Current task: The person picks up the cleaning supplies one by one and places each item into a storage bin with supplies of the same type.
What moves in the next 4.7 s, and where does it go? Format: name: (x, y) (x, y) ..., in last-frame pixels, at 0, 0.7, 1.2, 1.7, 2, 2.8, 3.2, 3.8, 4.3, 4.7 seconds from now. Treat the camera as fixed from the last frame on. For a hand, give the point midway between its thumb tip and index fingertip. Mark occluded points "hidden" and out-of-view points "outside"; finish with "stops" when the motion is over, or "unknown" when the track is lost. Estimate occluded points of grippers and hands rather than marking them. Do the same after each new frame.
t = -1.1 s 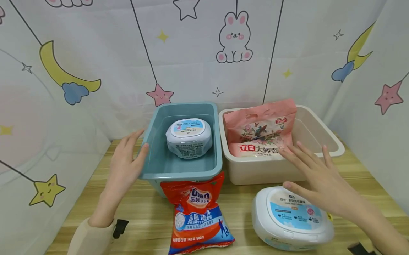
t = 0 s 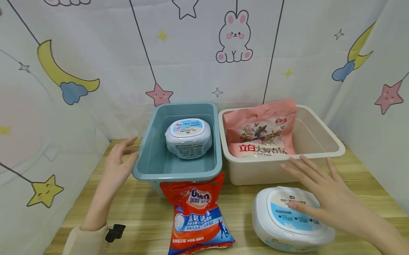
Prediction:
left hand: (135, 143) (132, 145) (133, 147) (134, 148) (137, 150) (137, 152) stops
right hand: (281, 185) (279, 198) (280, 206) (280, 211) (280, 214) (278, 217) (276, 218) (275, 217) stops

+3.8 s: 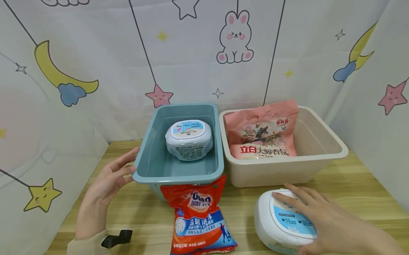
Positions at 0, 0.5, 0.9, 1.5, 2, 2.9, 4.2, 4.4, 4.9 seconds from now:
white laundry pod tub with blue label: (295, 221) (294, 220) (294, 220) (294, 220) (294, 220) (292, 215) (284, 203) (283, 202) (275, 197)
right hand: (279, 220) (277, 219) (276, 219) (276, 219) (275, 219) (273, 213) (269, 200) (267, 200) (260, 195)

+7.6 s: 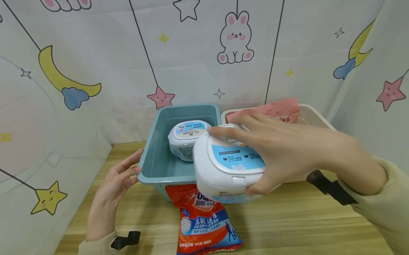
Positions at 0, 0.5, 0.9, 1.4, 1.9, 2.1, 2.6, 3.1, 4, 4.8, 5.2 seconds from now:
white laundry pod tub with blue label: (236, 163) (227, 155) (219, 150) (210, 144) (202, 138) (199, 137) (191, 137) (189, 143) (187, 150) (188, 155) (189, 156)
right hand: (224, 161) (212, 151) (202, 143) (192, 137) (184, 128) (182, 127) (174, 128) (171, 133) (170, 143) (171, 150) (173, 151)

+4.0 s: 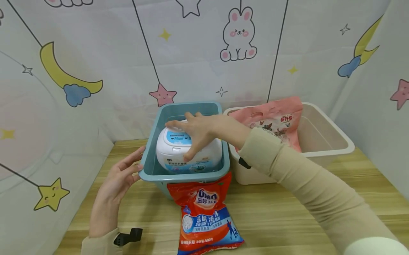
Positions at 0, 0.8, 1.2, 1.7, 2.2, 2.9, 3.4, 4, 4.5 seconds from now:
white laundry pod tub with blue label: (189, 148) (190, 153) (191, 155) (192, 157) (192, 159) stops
right hand: (172, 141) (172, 149) (174, 150) (176, 153) (177, 156) (177, 157) (178, 160) (179, 155) (181, 154)

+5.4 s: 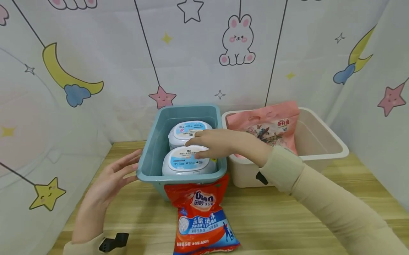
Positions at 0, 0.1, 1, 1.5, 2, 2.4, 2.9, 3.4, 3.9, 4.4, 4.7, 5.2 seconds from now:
left hand: (138, 157) (138, 157) (140, 156) (141, 155) (145, 156) (150, 159) (163, 165) (172, 172) (181, 182) (194, 189) (200, 193) (205, 201)
right hand: (188, 152) (189, 152) (206, 151) (217, 153) (226, 152) (240, 156) (257, 156) (272, 156) (284, 157) (293, 156) (298, 156) (302, 158)

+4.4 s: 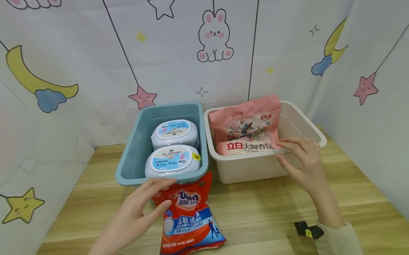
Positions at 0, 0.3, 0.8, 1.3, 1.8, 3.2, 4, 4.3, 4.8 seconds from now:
left hand: (173, 190) (180, 194) (186, 202) (188, 213) (190, 219) (193, 231) stops
right hand: (272, 150) (277, 150) (281, 151) stops

